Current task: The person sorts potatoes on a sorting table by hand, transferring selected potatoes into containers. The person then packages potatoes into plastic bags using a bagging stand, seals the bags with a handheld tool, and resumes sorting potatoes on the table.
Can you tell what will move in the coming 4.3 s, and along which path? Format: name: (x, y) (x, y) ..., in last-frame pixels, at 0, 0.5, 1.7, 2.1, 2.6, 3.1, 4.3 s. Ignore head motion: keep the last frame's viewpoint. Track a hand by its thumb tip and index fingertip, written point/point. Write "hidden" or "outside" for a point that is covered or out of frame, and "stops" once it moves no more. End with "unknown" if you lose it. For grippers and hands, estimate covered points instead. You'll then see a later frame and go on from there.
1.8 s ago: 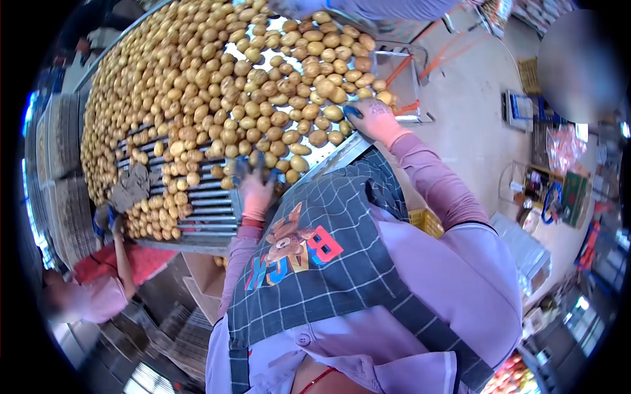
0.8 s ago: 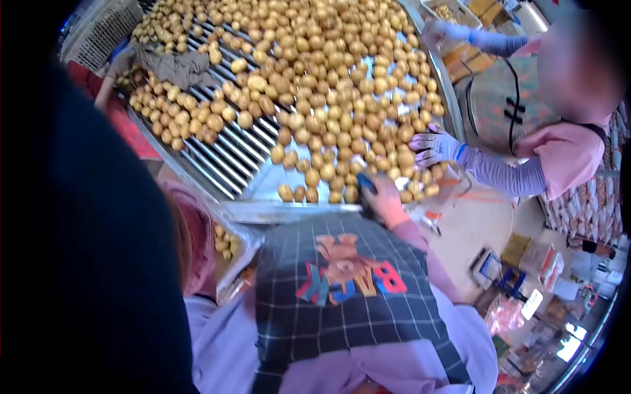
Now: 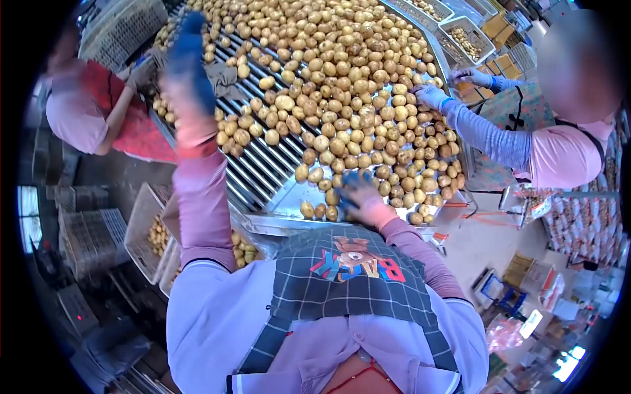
left hand: (206, 53)/(195, 33) (303, 126)/(297, 112) (319, 183)/(315, 167) (286, 106)/(276, 90) (297, 115)/(290, 102) (303, 77)/(298, 65) (334, 108)/(337, 101)
right hand: (355, 205)/(349, 193) (399, 201)/(405, 196) (397, 201)/(393, 186) (401, 197)/(402, 184) (323, 109)/(325, 95) (386, 193)/(389, 175) (337, 116)/(339, 90)

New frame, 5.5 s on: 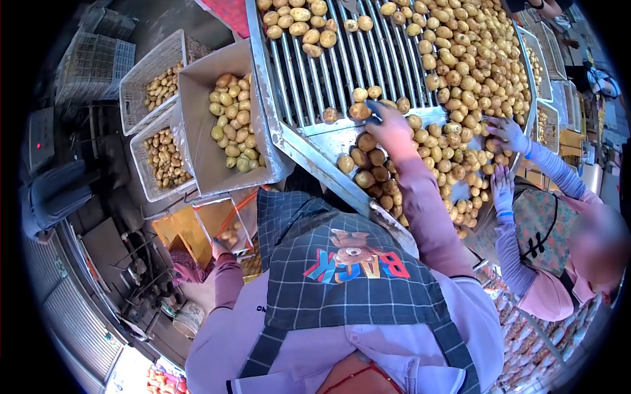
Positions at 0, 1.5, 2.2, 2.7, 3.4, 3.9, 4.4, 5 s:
white paper label with black characters: hidden hidden hidden hidden (254, 316) (255, 313) (261, 330) (253, 352)
left hand: (213, 235)/(218, 231) (341, 199)/(340, 182) (418, 123)/(420, 103) (297, 190)/(288, 173) (240, 324)/(240, 317) (264, 317)/(260, 311) (275, 332)/(265, 331) (262, 357)/(259, 360)
right hand: (373, 121)/(371, 102) (342, 168)/(341, 151) (394, 230)/(398, 218) (365, 229)/(366, 211) (347, 302)/(344, 294) (437, 244)/(433, 242) (416, 226)/(417, 220) (420, 247)/(413, 240)

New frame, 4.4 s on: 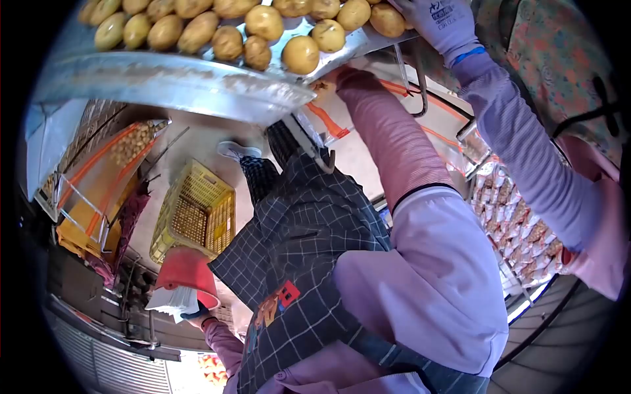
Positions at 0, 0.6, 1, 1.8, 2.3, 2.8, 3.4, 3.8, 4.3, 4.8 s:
white paper label with black characters: (181, 303) (193, 330) (182, 321) (198, 321) (194, 324) (196, 343) (165, 386) (311, 209) (286, 95) (282, 84)
two blemished potatoes: hidden hidden (371, 254) (267, 364) (355, 303) outside (192, 373) hidden hidden hidden
left hand: (197, 300)/(187, 302) (205, 332)/(205, 337) (195, 321)/(197, 322) (211, 327)/(213, 325) (204, 331)/(207, 329) (210, 356)/(205, 346) (201, 375)/(189, 373) (227, 302)/(214, 291) (264, 244)/(258, 237) (297, 231)/(293, 226)
right hand: (321, 70)/(322, 63) (322, 98)/(308, 91) (405, 245)/(336, 240) (265, 362)/(250, 369) (385, 291)/(327, 311) outside (198, 391)/(173, 378) (397, 232)/(385, 214) (306, 86)/(306, 82) (335, 46)/(338, 46)

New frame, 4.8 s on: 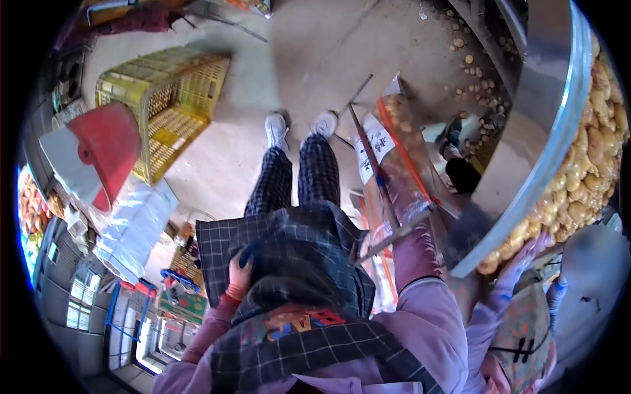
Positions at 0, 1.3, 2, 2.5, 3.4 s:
right hand: (432, 188)/(430, 186) (583, 180)/(598, 165) (595, 222)/(598, 223) unknown

